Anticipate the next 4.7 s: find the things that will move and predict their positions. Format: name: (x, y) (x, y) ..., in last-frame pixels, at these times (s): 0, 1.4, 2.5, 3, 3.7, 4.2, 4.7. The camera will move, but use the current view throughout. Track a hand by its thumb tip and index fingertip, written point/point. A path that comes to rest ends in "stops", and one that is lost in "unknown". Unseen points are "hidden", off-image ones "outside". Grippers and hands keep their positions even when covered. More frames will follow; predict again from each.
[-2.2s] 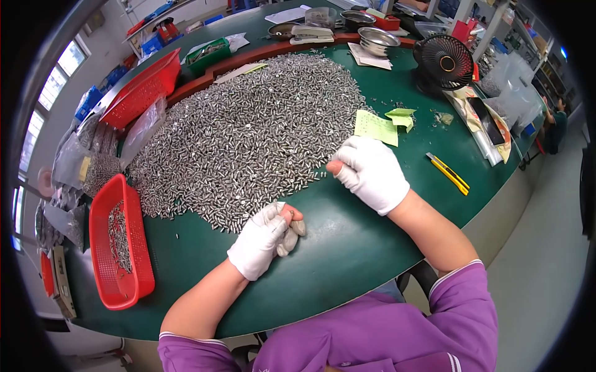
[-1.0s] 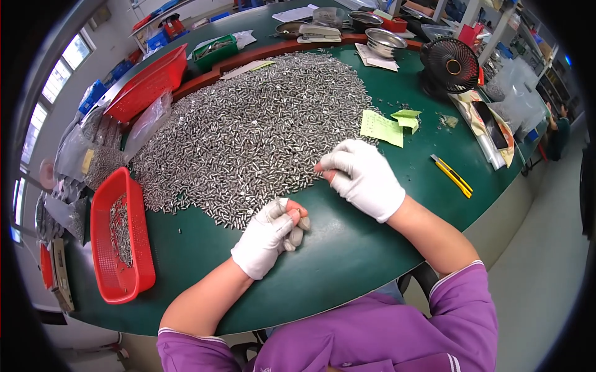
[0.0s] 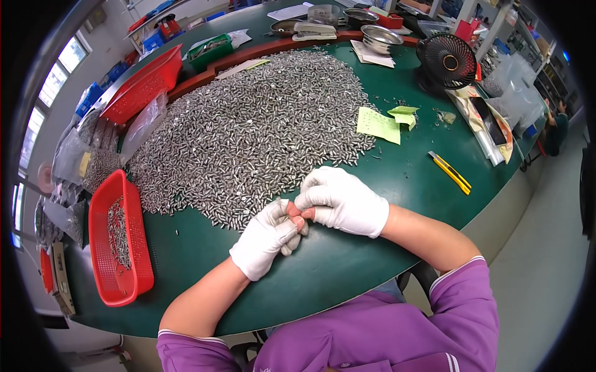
left hand: (302, 218)/(301, 218) (283, 202)/(292, 210) (288, 205)/(298, 210) (296, 213)/(298, 204) (275, 196)/(293, 203) (298, 211)/(299, 213) (283, 202)/(292, 211)
right hand: (304, 217)/(300, 208) (320, 176)/(318, 170) (316, 189)/(308, 185) (305, 203)/(303, 196) (318, 185)/(312, 179) (303, 214)/(299, 204) (322, 169)/(318, 164)

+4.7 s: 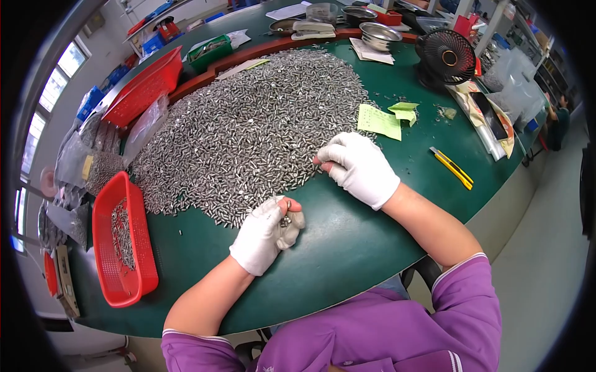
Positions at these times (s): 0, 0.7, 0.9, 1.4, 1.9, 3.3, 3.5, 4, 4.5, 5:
left hand: (285, 200)/(294, 208) (289, 203)/(295, 207) (293, 206)/(299, 211) (291, 204)/(301, 213) (292, 205)/(303, 211) (298, 208)/(304, 212) (292, 204)/(303, 209) (279, 195)/(301, 204) (283, 198)/(302, 204) (298, 207)/(303, 211)
right hand: (324, 166)/(320, 161) (324, 186)/(326, 177) (315, 198)/(317, 186) (325, 172)/(325, 164) (323, 181)/(324, 175) (308, 213)/(303, 203) (318, 181)/(312, 176) (332, 178)/(326, 180) (321, 181)/(317, 175) (307, 209)/(306, 200)

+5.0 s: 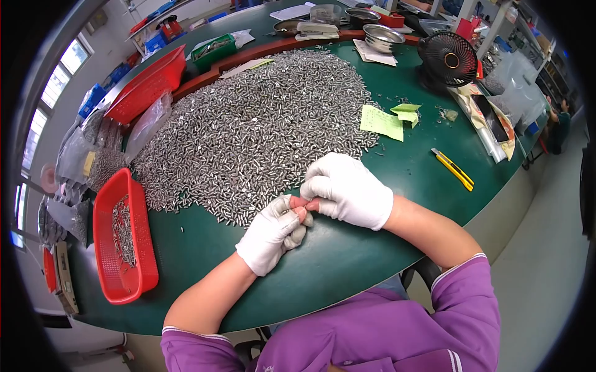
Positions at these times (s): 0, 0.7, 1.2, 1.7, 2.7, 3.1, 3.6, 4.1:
small metal pin: hidden (311, 188) (304, 207) hidden hidden hidden hidden hidden
left hand: (300, 205)/(305, 210) (289, 198)/(304, 205) (297, 203)/(303, 209) (285, 197)/(300, 203) (299, 208)/(305, 208) (288, 200)/(305, 202) (287, 200)/(304, 202) (301, 210)/(304, 211)
right hand: (310, 208)/(308, 198) (318, 188)/(315, 182) (309, 207)/(305, 198) (319, 186)/(314, 181) (315, 192)/(314, 184) (347, 172)/(333, 174) (350, 160)/(346, 158) (309, 213)/(310, 201)

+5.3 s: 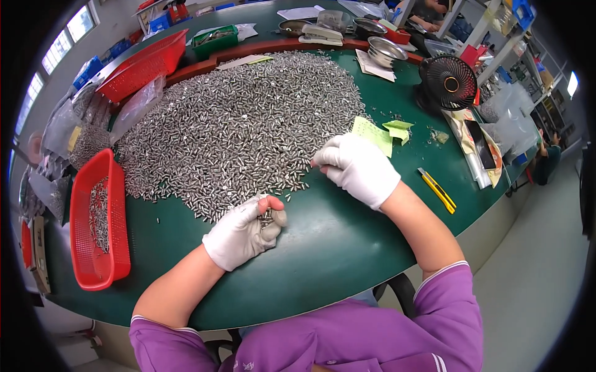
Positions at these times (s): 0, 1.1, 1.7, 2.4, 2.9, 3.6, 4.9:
left hand: (261, 197)/(276, 205) (283, 214)/(283, 222) (265, 201)/(274, 209) (276, 210)/(281, 215) (272, 204)/(281, 209) (283, 213)/(286, 219) (281, 215)/(284, 214)
right hand: (324, 170)/(317, 163) (293, 215)/(291, 205) (305, 196)/(304, 190) (299, 189)/(301, 183) (307, 188)/(300, 187) (294, 204)/(292, 195) (286, 213)/(287, 206)

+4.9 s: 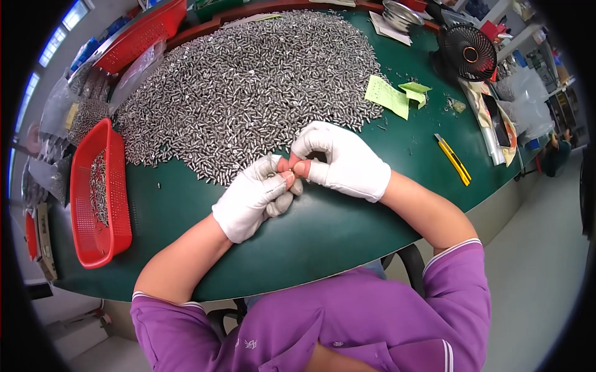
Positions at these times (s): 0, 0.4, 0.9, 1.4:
left hand: (289, 172)/(292, 172) (283, 169)/(293, 173) (289, 170)/(292, 169) (280, 164)/(287, 167)
right hand: (295, 170)/(297, 164) (307, 156)/(299, 152) (311, 137)/(316, 132) (324, 124)/(325, 120)

